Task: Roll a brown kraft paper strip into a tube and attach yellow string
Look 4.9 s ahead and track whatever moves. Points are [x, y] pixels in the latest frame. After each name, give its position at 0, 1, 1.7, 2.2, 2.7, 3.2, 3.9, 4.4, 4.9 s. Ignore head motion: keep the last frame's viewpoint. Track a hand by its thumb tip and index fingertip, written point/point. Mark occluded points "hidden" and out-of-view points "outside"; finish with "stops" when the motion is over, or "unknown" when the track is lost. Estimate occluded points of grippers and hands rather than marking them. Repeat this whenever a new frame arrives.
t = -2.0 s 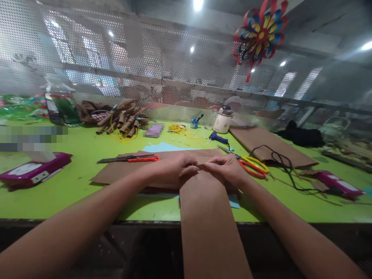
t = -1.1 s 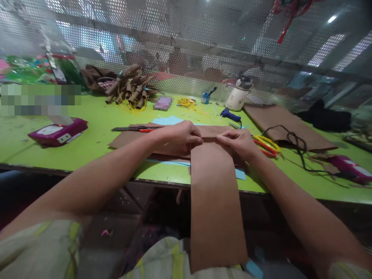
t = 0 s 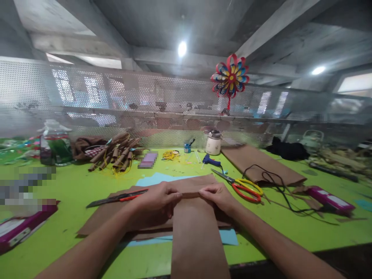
brown kraft paper strip: [196, 240] [194, 243] [196, 247] [201, 245] [202, 243] [191, 257] [188, 270] [191, 276] [192, 278]
left hand: [183, 196]/[176, 209] [184, 197]/[186, 207] [184, 199]/[173, 208] [187, 191]/[182, 201] [195, 201]/[201, 203] [184, 182]/[186, 189] [181, 200]/[181, 202] [181, 201]/[178, 203] [174, 206]/[171, 208]
right hand: [200, 192]/[202, 201] [189, 199]/[189, 204] [198, 194]/[204, 200] [210, 171]/[202, 175] [203, 200]/[197, 198] [193, 200]/[193, 205] [194, 200]/[192, 201] [192, 201]/[192, 204] [194, 201]/[194, 205]

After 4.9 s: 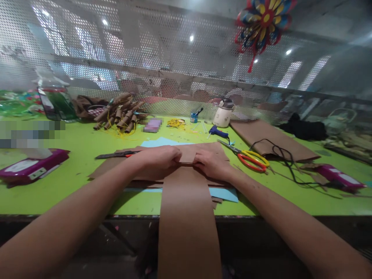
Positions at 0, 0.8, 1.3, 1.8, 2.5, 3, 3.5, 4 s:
brown kraft paper strip: [188, 219] [188, 220] [186, 215] [188, 216] [198, 210] [201, 207] [205, 205] [205, 207]
left hand: [175, 165]/[172, 167] [179, 166]/[177, 167] [188, 157]/[180, 166] [189, 164]/[179, 169] [193, 160]/[189, 165] [192, 160]/[194, 162] [195, 161]/[200, 159] unknown
right hand: [195, 164]/[195, 166] [197, 166]/[197, 168] [196, 161]/[198, 164] [196, 163]/[196, 166] [197, 159]/[196, 162] [201, 159]/[199, 158] [204, 154]/[203, 157] [203, 160]/[198, 159]

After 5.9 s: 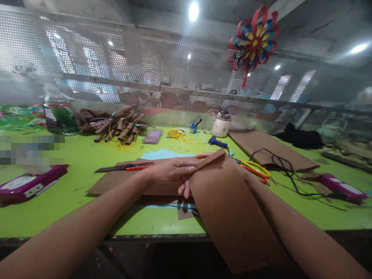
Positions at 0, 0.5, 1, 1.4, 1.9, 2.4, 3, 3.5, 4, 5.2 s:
brown kraft paper strip: [234, 213] [228, 213] [197, 230] [187, 233] [195, 234] [196, 235] [195, 236] [191, 231] [197, 231] [206, 227]
left hand: [198, 168]/[202, 180] [196, 167]/[198, 174] [190, 177]/[190, 178] [193, 174]/[191, 177] [186, 173]/[187, 176] [187, 175]/[185, 178] [189, 178]/[186, 180] [192, 169]/[189, 176] [193, 174]/[188, 182] [194, 173]/[193, 176]
right hand: [210, 162]/[200, 158] [207, 165]/[202, 164] [197, 172]/[194, 172] [198, 176]/[196, 177] [197, 175]/[195, 177] [200, 176]/[200, 178] [200, 180]/[198, 179] [198, 174]/[197, 175] [198, 176]/[195, 174] [201, 172]/[197, 170]

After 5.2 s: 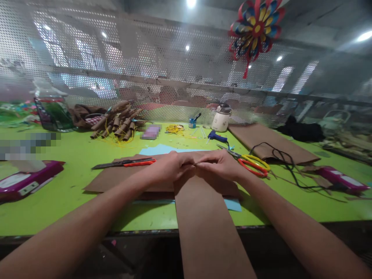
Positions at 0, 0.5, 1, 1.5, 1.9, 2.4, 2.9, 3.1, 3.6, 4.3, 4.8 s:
brown kraft paper strip: [205, 222] [205, 220] [205, 218] [210, 216] [218, 221] [201, 221] [204, 216] [215, 215] [242, 226] [201, 228] [202, 229]
left hand: [193, 168]/[192, 171] [189, 169]/[185, 172] [187, 167]/[181, 172] [188, 160]/[179, 170] [190, 167]/[184, 174] [191, 166]/[187, 172] [190, 162]/[184, 169] [195, 163]/[189, 171] [191, 157]/[194, 161] [189, 173]/[186, 176] [185, 175]/[182, 179]
right hand: [200, 167]/[195, 165] [204, 164]/[200, 167] [208, 159]/[209, 163] [212, 156]/[211, 160] [203, 165]/[197, 165] [203, 166]/[201, 169] [215, 145]/[208, 153] [210, 164]/[199, 151] [204, 160]/[201, 161] [195, 173]/[194, 175] [199, 173]/[198, 175]

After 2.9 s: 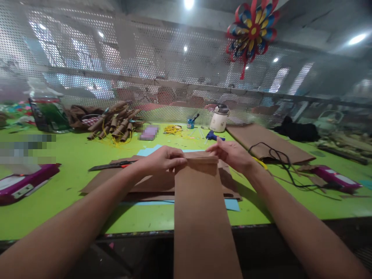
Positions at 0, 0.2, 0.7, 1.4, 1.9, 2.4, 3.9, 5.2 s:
brown kraft paper strip: [202, 217] [213, 216] [240, 226] [199, 229] [201, 230] [201, 230] [198, 223] [194, 221]
left hand: [188, 163]/[182, 170] [193, 164]/[187, 172] [189, 158]/[192, 162] [187, 174]/[184, 177] [183, 176]/[180, 180] [182, 179]/[180, 180] [190, 169]/[191, 173] [185, 169]/[179, 174]
right hand: [213, 145]/[206, 154] [207, 165]/[196, 152] [202, 161]/[199, 161] [193, 174]/[192, 175] [197, 174]/[196, 176] [200, 176]/[202, 178] [202, 168]/[195, 159] [200, 165]/[198, 168]

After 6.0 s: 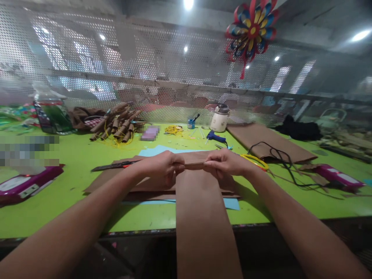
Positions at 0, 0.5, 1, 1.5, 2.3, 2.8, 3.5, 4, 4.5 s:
brown kraft paper strip: [203, 220] [206, 210] [220, 208] [191, 213] [193, 228] [197, 231] [198, 232] [201, 225] [196, 224]
left hand: [183, 170]/[176, 176] [189, 160]/[188, 166] [201, 168]/[205, 173] [186, 149]/[188, 158] [187, 172]/[186, 175] [183, 174]/[181, 177] [179, 178]/[176, 179] [191, 166]/[189, 174] [191, 169]/[187, 176]
right hand: [206, 165]/[208, 172] [214, 146]/[208, 152] [209, 168]/[201, 165] [199, 174]/[192, 175] [192, 172]/[191, 175] [199, 174]/[197, 176] [202, 177]/[205, 178] [201, 168]/[203, 173] [200, 168]/[195, 161]

